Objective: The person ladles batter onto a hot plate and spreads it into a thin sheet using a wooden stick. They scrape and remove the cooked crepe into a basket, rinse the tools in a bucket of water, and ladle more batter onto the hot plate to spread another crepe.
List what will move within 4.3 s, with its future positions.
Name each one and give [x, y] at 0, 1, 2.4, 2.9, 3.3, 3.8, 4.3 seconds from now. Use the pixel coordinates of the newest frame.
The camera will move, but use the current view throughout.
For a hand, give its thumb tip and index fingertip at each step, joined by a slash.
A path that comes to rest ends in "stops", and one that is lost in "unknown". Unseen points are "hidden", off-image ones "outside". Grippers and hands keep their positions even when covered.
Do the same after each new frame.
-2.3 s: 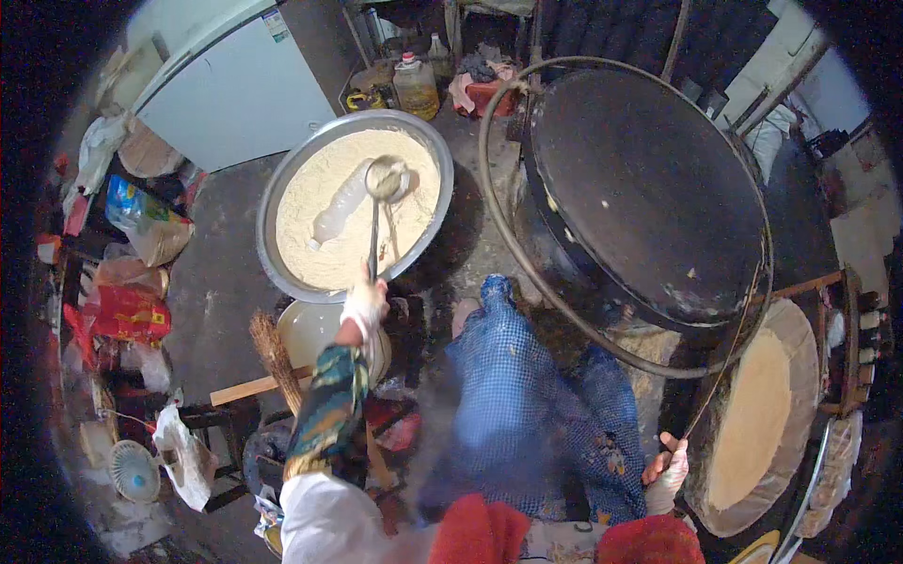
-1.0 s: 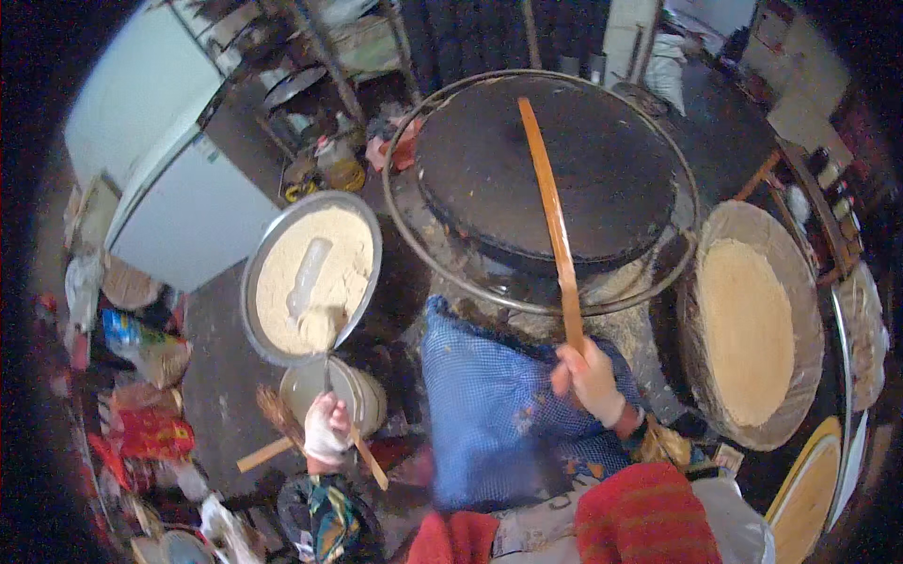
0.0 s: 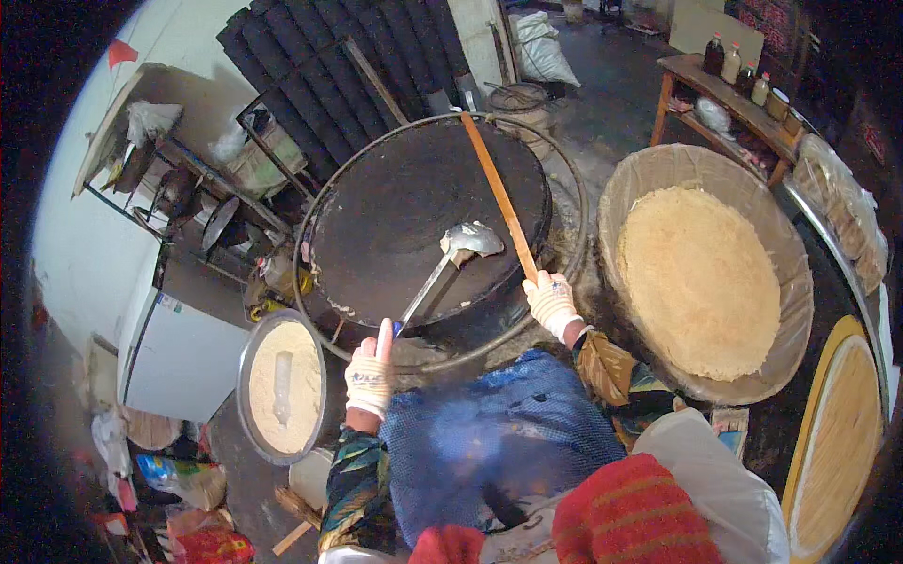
metal ladle with blue handle: [437, 275] [311, 428] [310, 442] stops
long flat wooden spreading stick: [501, 200] [470, 255] [490, 223] [501, 238] [490, 219] [485, 226] [490, 241]
left hand: [383, 356]/[382, 319] [317, 442]/[318, 445] [467, 364]/[448, 338] [450, 367]/[429, 345] [431, 368]/[411, 348] [457, 364]/[438, 346] [454, 371]/[430, 349]
right hand: [524, 285]/[536, 286] [530, 304]/[546, 304] [547, 263]/[566, 260] [555, 276]/[572, 274] [549, 264]/[566, 261] [547, 266]/[564, 266] [542, 273]/[559, 273]

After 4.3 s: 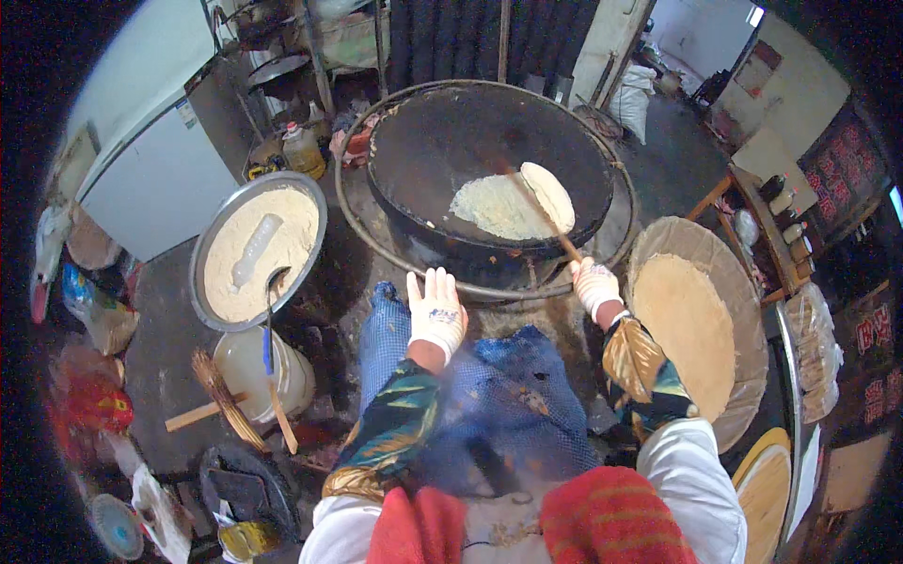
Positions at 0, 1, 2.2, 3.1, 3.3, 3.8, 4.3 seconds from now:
long flat wooden spreading stick: [543, 213] [557, 195] [549, 220] [519, 213] [562, 195] [545, 219] [527, 193]
left hand: [459, 307]/[447, 276] [408, 267]/[399, 246] [424, 284]/[421, 265] [455, 298]/[446, 270] [447, 293]/[437, 265] [405, 279]/[394, 252] [474, 312]/[461, 280]
right hand: [574, 262]/[585, 270] [589, 253]/[601, 259] [574, 269]/[585, 276] [566, 270]/[579, 275] [592, 248]/[601, 256] [575, 275]/[586, 279] [569, 259]/[581, 264]

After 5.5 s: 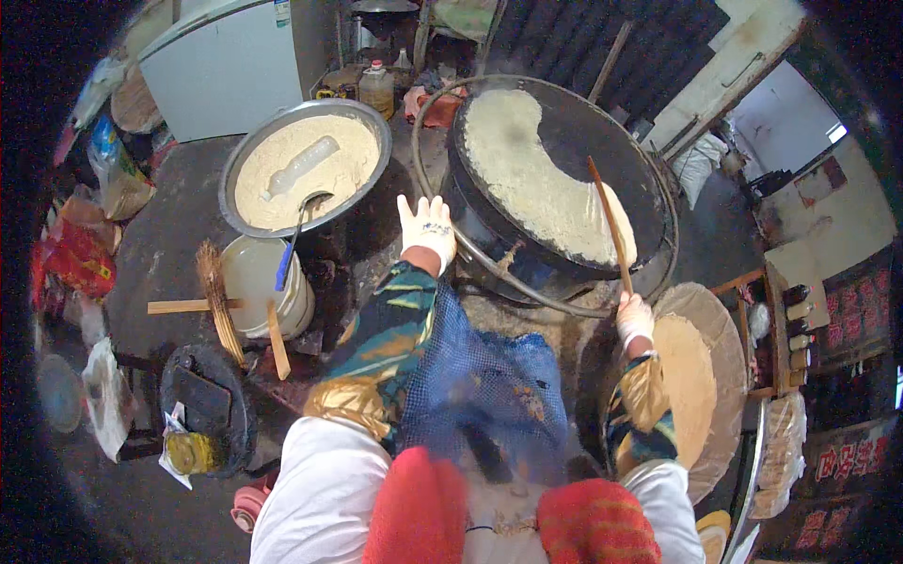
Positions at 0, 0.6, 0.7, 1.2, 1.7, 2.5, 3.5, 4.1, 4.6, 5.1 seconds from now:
long flat wooden spreading stick: [611, 226] [615, 223] [611, 220] [613, 232] [571, 226] [615, 224] [630, 231] [643, 242] [643, 235] [634, 238]
round black rotating hot plate with ring rail: [555, 176] [552, 184] [548, 185] [555, 184] [550, 186] [566, 175] [588, 181] stops
left hand: [443, 223]/[443, 207] [498, 277]/[502, 253] [487, 273]/[491, 252] [472, 259]/[469, 233] [482, 258]/[478, 247] [481, 275]/[479, 247] [528, 310]/[529, 276] [511, 291]/[509, 260] [484, 248]/[485, 225] [538, 307]/[542, 278]
right hand: [622, 292]/[629, 301] [627, 289]/[633, 301] [623, 280]/[631, 289] [621, 296]/[628, 309] [601, 297]/[610, 306] [625, 289]/[631, 301] [636, 295]/[643, 304] [647, 309]/[652, 319] [651, 299]/[656, 309] [643, 311]/[650, 318]

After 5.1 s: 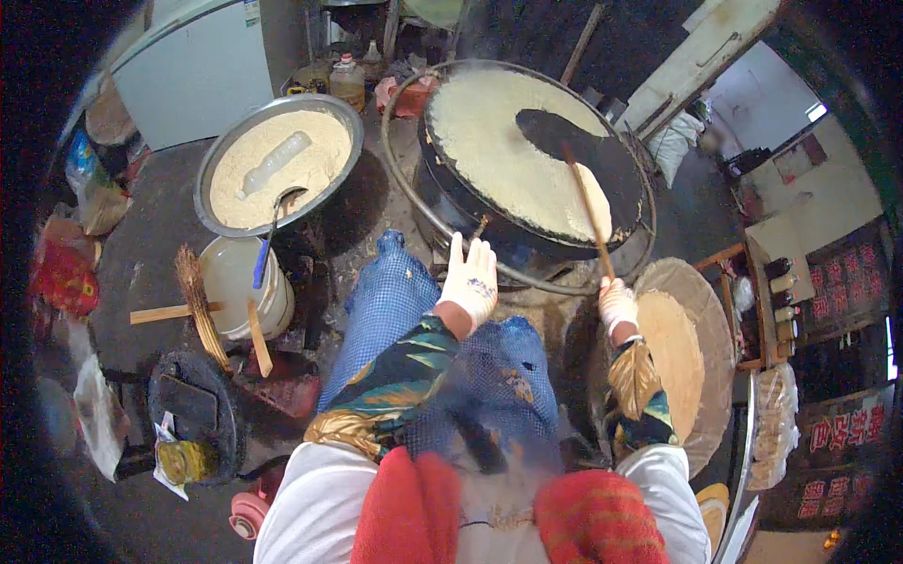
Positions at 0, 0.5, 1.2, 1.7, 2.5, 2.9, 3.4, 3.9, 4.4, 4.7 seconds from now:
long flat wooden spreading stick: [588, 211] [599, 207] [571, 210] [597, 209] [585, 226] [603, 232] [559, 231] [606, 226] [599, 226] [595, 230]
round black rotating hot plate with ring rail: [532, 157] [529, 159] [535, 157] [548, 154] [565, 170] [558, 171] [557, 179] stops
left hand: [486, 279]/[489, 251] [463, 254]/[464, 234] [470, 252]/[461, 233] [475, 271]/[472, 242] [498, 294]/[495, 261] [484, 296]/[483, 262] [469, 282]/[465, 253] [452, 264]/[446, 234] [487, 291]/[483, 260] [475, 276]/[469, 248]

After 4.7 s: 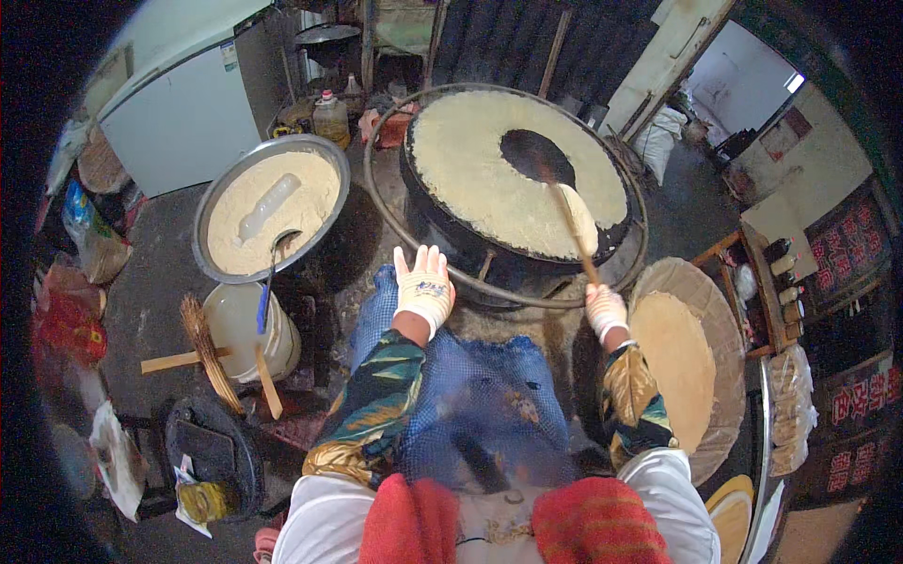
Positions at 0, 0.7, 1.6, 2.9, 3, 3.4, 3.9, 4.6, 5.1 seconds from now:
long flat wooden spreading stick: [571, 226] [580, 219] [520, 236] [556, 228] [556, 220] [549, 213] [559, 210] [549, 205] [562, 205]
left hand: [447, 284]/[439, 256] [485, 307]/[478, 276] [398, 259]/[395, 235] [437, 273]/[431, 249] [427, 267]/[421, 245] [421, 259]/[411, 235] [444, 281]/[438, 255] [402, 247]/[394, 220] [460, 296]/[455, 266]
right hand: [586, 287]/[595, 295] [598, 278]/[605, 288] [564, 322]/[573, 321] [594, 293]/[604, 301] [593, 284]/[603, 290] [588, 278]/[598, 287] [591, 270]/[602, 277] [581, 267]/[593, 273] [591, 264]/[603, 272]

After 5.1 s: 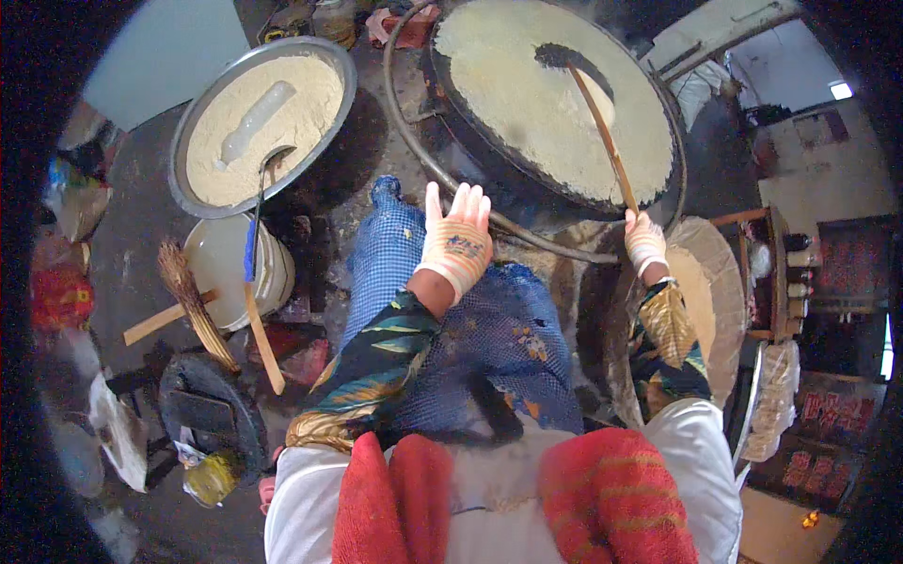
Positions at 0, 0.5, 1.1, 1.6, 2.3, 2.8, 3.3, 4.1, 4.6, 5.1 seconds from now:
metal ladle with blue handle: [258, 209] [258, 209] [258, 209] [258, 209] [258, 209] [258, 209] [258, 209] [258, 209] [263, 207] [235, 195]
long flat wooden spreading stick: [605, 140] [604, 145] [602, 148] [594, 145] [575, 160] [599, 144] [610, 173] [543, 125] [567, 180] [534, 176]
round black rotating hot plate with ring rail: [553, 104] [550, 108] [570, 102] [572, 111] [549, 113] [536, 120] [521, 111] [570, 112] stops
left hand: [484, 235]/[482, 200] [427, 188]/[422, 153] [474, 235]/[470, 199] [423, 195]/[417, 161] [397, 194]/[394, 189] [355, 84]/[354, 91] [337, 106]/[341, 97] [377, 259]/[378, 231] [275, 250]/[257, 228] [261, 252]/[246, 231]
right hand: [626, 212]/[635, 222] [623, 214]/[631, 223] [623, 225]/[628, 234] [615, 221]/[616, 228] [607, 241]/[613, 248] [619, 208]/[611, 242] [582, 248]/[588, 236] [517, 189]/[509, 191] [529, 250]/[530, 235] [506, 258]/[508, 240]

